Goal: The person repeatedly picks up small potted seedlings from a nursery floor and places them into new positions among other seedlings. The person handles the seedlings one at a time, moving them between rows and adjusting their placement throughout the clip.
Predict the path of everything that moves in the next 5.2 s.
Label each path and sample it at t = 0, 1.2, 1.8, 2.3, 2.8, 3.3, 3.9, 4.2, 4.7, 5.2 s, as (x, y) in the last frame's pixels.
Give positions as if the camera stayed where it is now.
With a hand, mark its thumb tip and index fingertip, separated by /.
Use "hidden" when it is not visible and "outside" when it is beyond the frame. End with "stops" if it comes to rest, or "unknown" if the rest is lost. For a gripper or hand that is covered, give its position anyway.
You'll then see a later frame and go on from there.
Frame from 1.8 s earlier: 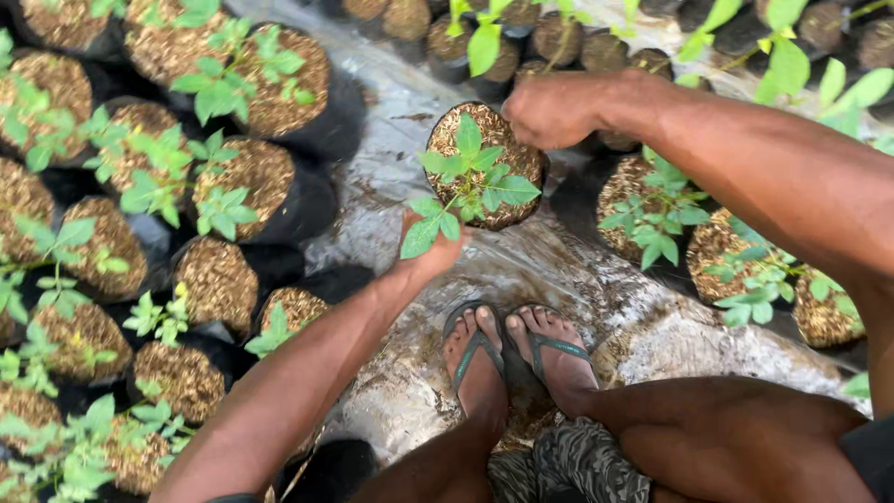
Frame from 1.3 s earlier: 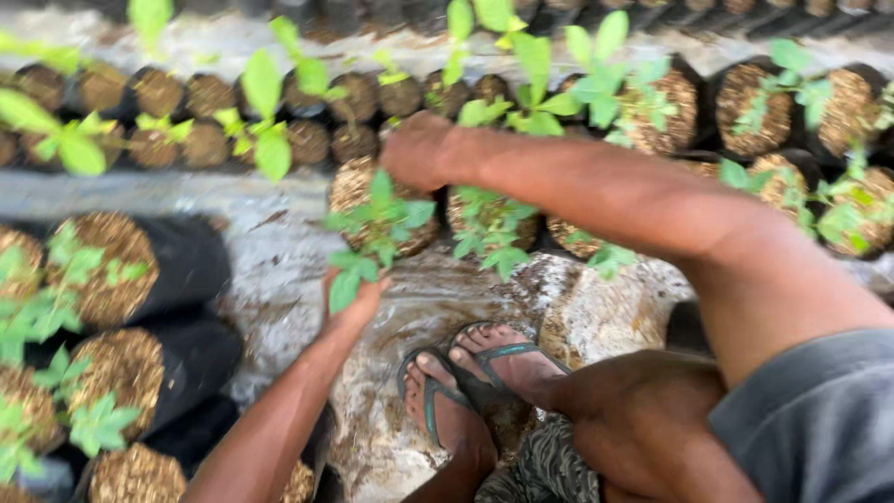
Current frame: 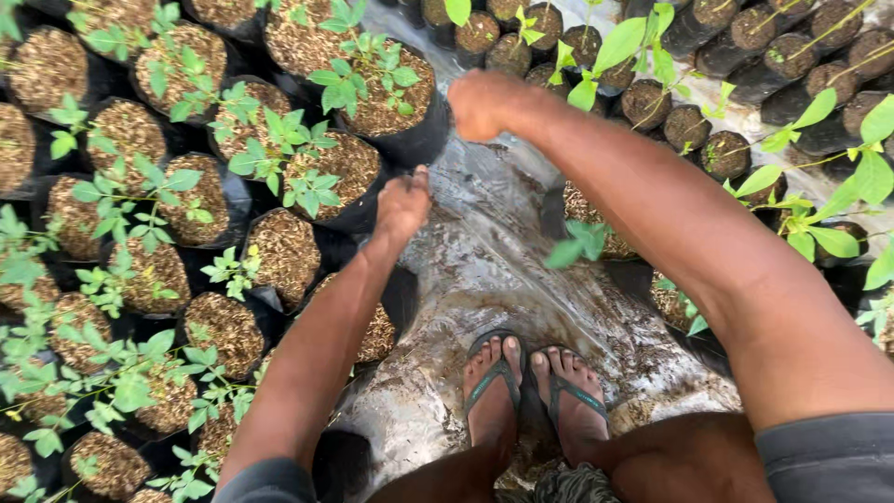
black bag seedling with bushy leaves: (390, 95) (393, 87) (517, 135) (520, 140) (528, 139) (519, 143) stops
black bag seedling with small sprig: (310, 35) (310, 35) (310, 35) (310, 35) (310, 35) (310, 35) (306, 22) (348, 44) (432, 82) (433, 94)
left hand: (426, 162)/(433, 191) (402, 119)/(400, 145) (527, 170)/(518, 191) (507, 170)/(486, 192) (485, 163)/(477, 167) (419, 92)/(396, 90) (351, 51)/(352, 46) (397, 85)/(397, 68) (480, 117)/(480, 114) (459, 158)/(453, 168)
right hand: (467, 126)/(473, 123) (434, 93)/(449, 105) (561, 141)/(577, 138) (577, 147)/(584, 136) (569, 136)/(572, 127) (578, 141)/(573, 129) (583, 141)/(597, 140) (569, 137)/(571, 133) (582, 153)/(584, 152) (625, 152)/(627, 152)

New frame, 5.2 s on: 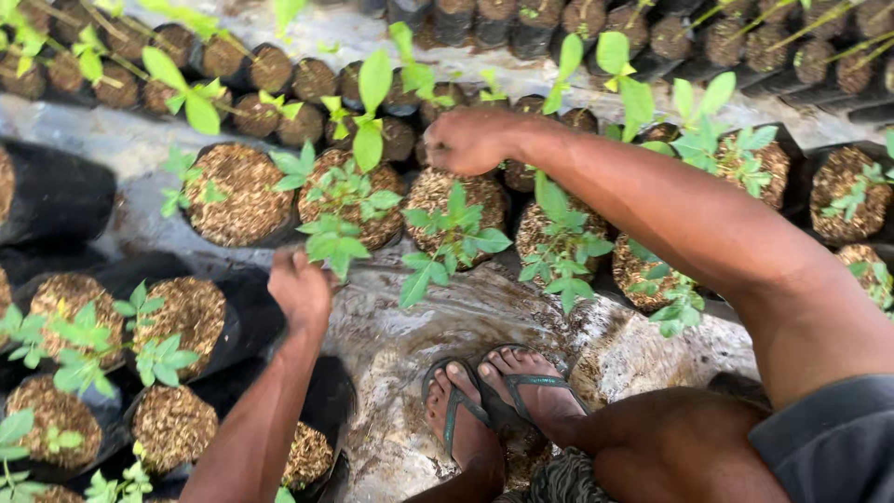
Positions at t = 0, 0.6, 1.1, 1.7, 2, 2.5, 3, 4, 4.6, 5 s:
black bag seedling with long leaning stem: (750, 170) (750, 170) (750, 170) (750, 170) (750, 170) (750, 170) (750, 170) (750, 170) (757, 183) (763, 185)
left hand: (302, 238)/(303, 248) (227, 215)/(255, 191) (352, 263)/(345, 248) (452, 324)/(440, 312) (452, 337)/(441, 314) (492, 358)/(499, 337) (551, 378)/(541, 353) (612, 218)/(601, 214) (635, 210)/(644, 199) (648, 199)/(639, 184)
right hand: (437, 165)/(442, 161) (433, 185)/(423, 167) (494, 82)/(486, 89) (487, 472)/(456, 455) (500, 395)/(492, 371) outside/(536, 448) (801, 148)/(814, 145) (728, 229)/(730, 229) (795, 192)/(803, 205) (784, 203)/(790, 206)

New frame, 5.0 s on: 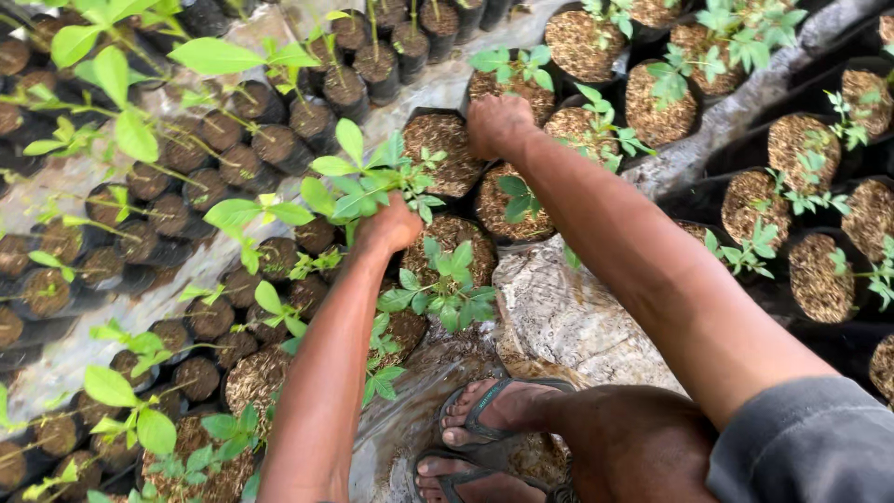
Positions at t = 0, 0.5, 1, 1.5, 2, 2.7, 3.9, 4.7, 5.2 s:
black bag seedling with long leaning stem: (440, 154) (438, 153) (437, 155) (411, 115) (253, 484) outside hidden outside outside
left hand: (412, 213)/(401, 206) (427, 192)/(404, 190) (412, 189)/(402, 190) (387, 156)/(385, 160) outside outside (522, 236)/(532, 258) (540, 255)/(534, 275) (506, 307)/(516, 343)
right hand: (481, 135)/(490, 130) (481, 130)/(489, 129) (479, 117)/(496, 135) (461, 58)/(490, 63) (351, 399)/(402, 381) (369, 464)/(391, 454) (604, 182)/(593, 187) (560, 227)/(559, 232) (524, 283)/(519, 305)

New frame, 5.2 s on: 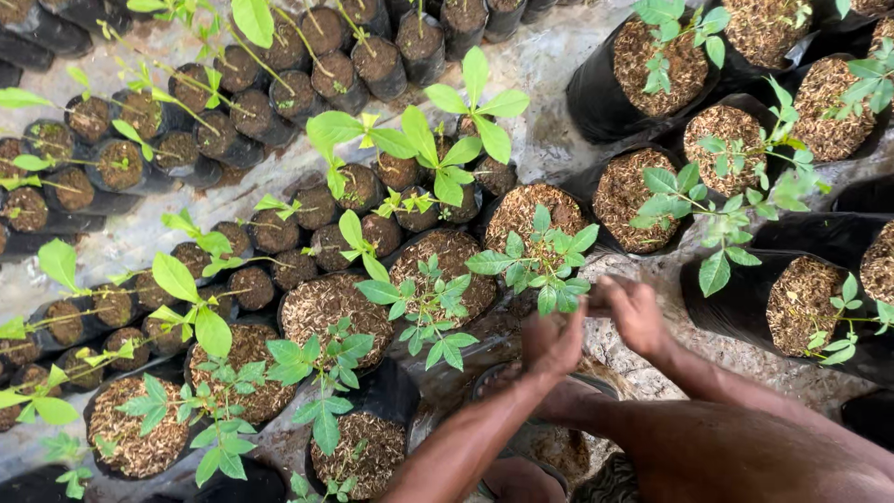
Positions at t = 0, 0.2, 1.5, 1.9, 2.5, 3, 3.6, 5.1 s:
black bag seedling with broad dark leaves: (332, 321) (332, 321) (332, 321) (332, 321) (332, 321) (326, 314) (350, 323) (362, 328)
left hand: (581, 298)/(579, 338) (523, 283)/(538, 316) (510, 329)/(526, 346) (498, 324)/(508, 330) (514, 325)/(519, 335) (379, 345)/(397, 343) (411, 370)/(415, 362) (427, 377)/(440, 389)
right hand: (608, 278)/(592, 298) (576, 262)/(575, 270) (599, 287)/(597, 297) (590, 293)/(585, 299) (599, 305)/(586, 305) (504, 301)/(502, 323) (520, 311)/(531, 331) (522, 328)/(532, 347)

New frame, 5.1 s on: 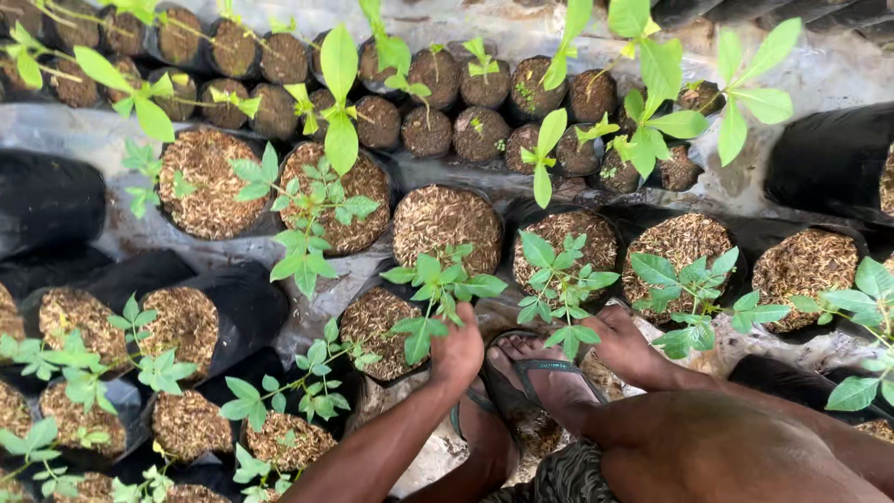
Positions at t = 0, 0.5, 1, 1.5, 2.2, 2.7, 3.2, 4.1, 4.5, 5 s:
black bag seedling with broad dark leaves: (446, 233) (439, 235) (429, 218) stops
black bag seedling with bushy leaves: (334, 197) (334, 197) (334, 197) (334, 197) (334, 197) (334, 197) (340, 183) (316, 211) stops
left hand: (463, 308)/(465, 324) (461, 318)/(464, 331) (523, 326)/(517, 348) (528, 312)/(528, 338) (533, 347)/(529, 325) (281, 281)/(270, 312) (331, 240)/(330, 244) (200, 205)/(239, 239) (195, 217)/(195, 230) (204, 229)/(223, 254)
right hand: (583, 324)/(578, 346) (574, 332)/(576, 343) (643, 324)/(613, 323) (625, 334)/(618, 315) (608, 382)/(595, 362) (400, 161)/(430, 155) (369, 144)/(374, 136) (282, 142)/(301, 112) (255, 158)/(293, 152) (219, 141)/(256, 135)

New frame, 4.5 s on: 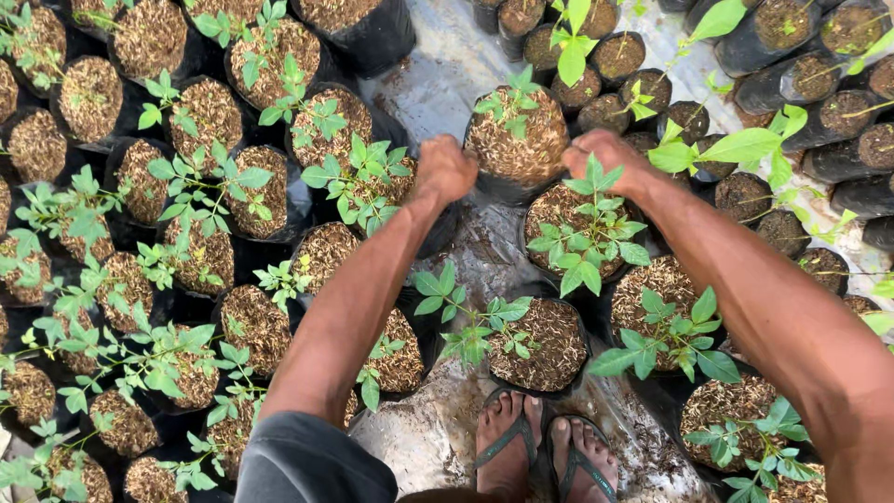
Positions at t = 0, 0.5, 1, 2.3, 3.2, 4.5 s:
black bag seedling with small sprig: (517, 137) (510, 140) (511, 140) (503, 151) (503, 151) (514, 143)
left hand: (471, 150)/(455, 156) (477, 166)/(463, 191) (467, 163)/(457, 183) (473, 196)/(460, 213) (302, 231)/(301, 247) (472, 199)/(469, 204)
right hand: (559, 154)/(580, 172) (549, 121)/(570, 138) (566, 130)/(577, 141) (614, 159)/(595, 153) (562, 101)/(582, 98) (519, 76)/(521, 99)

